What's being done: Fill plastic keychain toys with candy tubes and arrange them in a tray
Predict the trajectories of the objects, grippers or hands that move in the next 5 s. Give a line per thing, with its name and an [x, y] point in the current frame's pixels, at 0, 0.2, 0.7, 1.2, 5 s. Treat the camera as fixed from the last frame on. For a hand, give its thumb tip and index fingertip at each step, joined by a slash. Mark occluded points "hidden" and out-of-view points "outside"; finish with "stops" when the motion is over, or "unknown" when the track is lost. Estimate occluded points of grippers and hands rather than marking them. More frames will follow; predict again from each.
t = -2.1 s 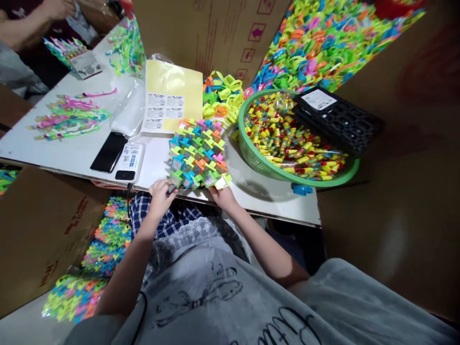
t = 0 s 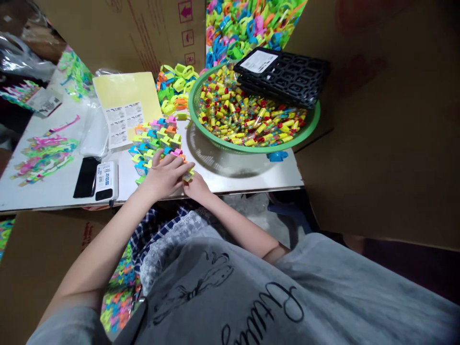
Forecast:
black tray of colorful keychain toys: [158, 150] [160, 149] [160, 161] [161, 160] [158, 164]
left hand: [184, 177]/[194, 166] [170, 175]/[179, 159] [152, 195]/[152, 192] [157, 189]/[160, 190] [154, 191]/[158, 189]

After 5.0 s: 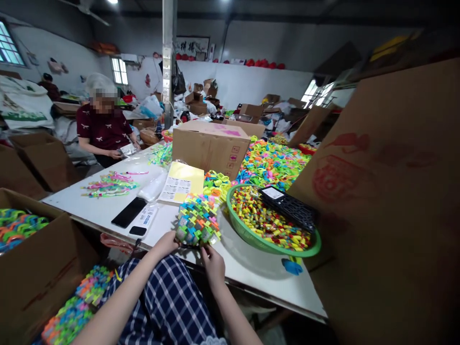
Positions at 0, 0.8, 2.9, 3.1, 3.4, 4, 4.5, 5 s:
clear plastic bag: hidden hidden [160, 173] [154, 159] [152, 207] [160, 285] [114, 278] [181, 250]
left hand: [178, 244]/[182, 245] [184, 245]/[186, 245] [155, 151]/[158, 150] [143, 133]/[143, 130] [144, 189]/[140, 184] [126, 282]/[131, 279] [119, 245]/[108, 267] [102, 287]/[100, 277]
right hand: [202, 247]/[200, 248] [207, 244]/[204, 245] [203, 242]/[202, 244] [211, 245]/[209, 243] [176, 254]/[201, 237] [221, 193]/[327, 161] [188, 270]/[176, 251] [237, 234]/[239, 240]

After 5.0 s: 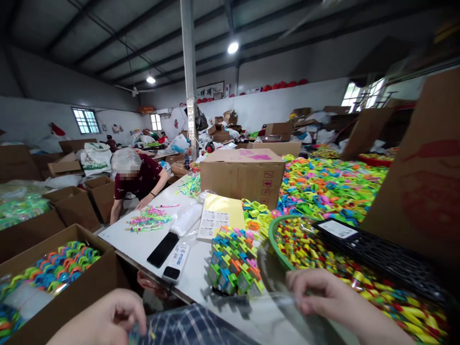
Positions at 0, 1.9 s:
clear plastic bag: [219, 318] [148, 249]
left hand: outside/[133, 338] [102, 258]/[102, 267]
right hand: [293, 306]/[299, 314] [114, 320]/[124, 257]

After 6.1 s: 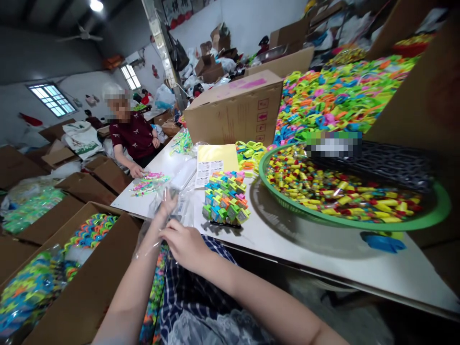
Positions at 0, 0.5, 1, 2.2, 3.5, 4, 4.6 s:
black tray of colorful keychain toys: [226, 199] [226, 199] [226, 199] [226, 199] [229, 202] [247, 224] [256, 234]
clear plastic bag: [164, 220] [170, 226] [171, 212] [178, 203] [181, 197] [187, 190] [205, 196]
right hand: [167, 239]/[158, 238] [133, 268]/[126, 274] [159, 238]/[149, 242] [229, 238]/[224, 229] [241, 239]/[237, 231] [263, 269]/[267, 262] [269, 270]/[268, 264]

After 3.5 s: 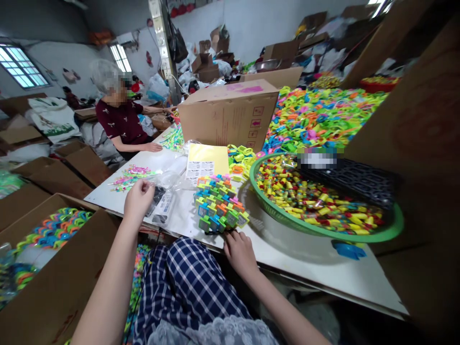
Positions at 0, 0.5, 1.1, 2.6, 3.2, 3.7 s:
black tray of colorful keychain toys: [219, 205] [236, 229] [245, 240] [220, 216] [213, 207] [212, 210]
clear plastic bag: [170, 196] [177, 189] [195, 197] [187, 186] [177, 189] [178, 195]
left hand: [153, 186]/[151, 189] [164, 187]/[162, 190] [184, 197]/[180, 190] [180, 186]/[181, 188] [173, 202]/[170, 195] [162, 213]/[162, 211]
right hand: [227, 243]/[223, 234] [246, 273]/[250, 266] [253, 275]/[251, 268] [237, 234]/[238, 231] [231, 226]/[230, 218] [231, 229]/[231, 220]

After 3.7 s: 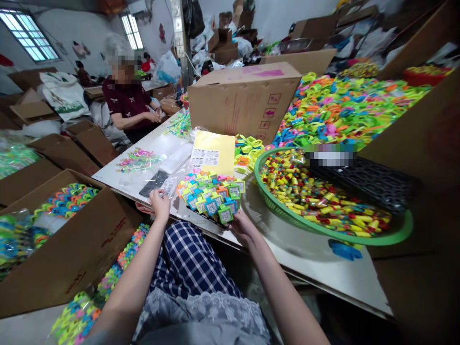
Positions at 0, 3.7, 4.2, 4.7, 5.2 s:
black tray of colorful keychain toys: [211, 196] [242, 212] [237, 213] [231, 213] [232, 208]
clear plastic bag: [180, 179] [206, 188] [207, 187] stops
left hand: [163, 195]/[164, 193] [204, 219]/[194, 203] [198, 199]/[198, 200] [195, 188]/[192, 189] [197, 202]/[193, 194]
right hand: [228, 217]/[229, 209] [256, 244]/[261, 243] [239, 242]/[242, 235] [235, 241]/[240, 234] [234, 236]/[239, 226]

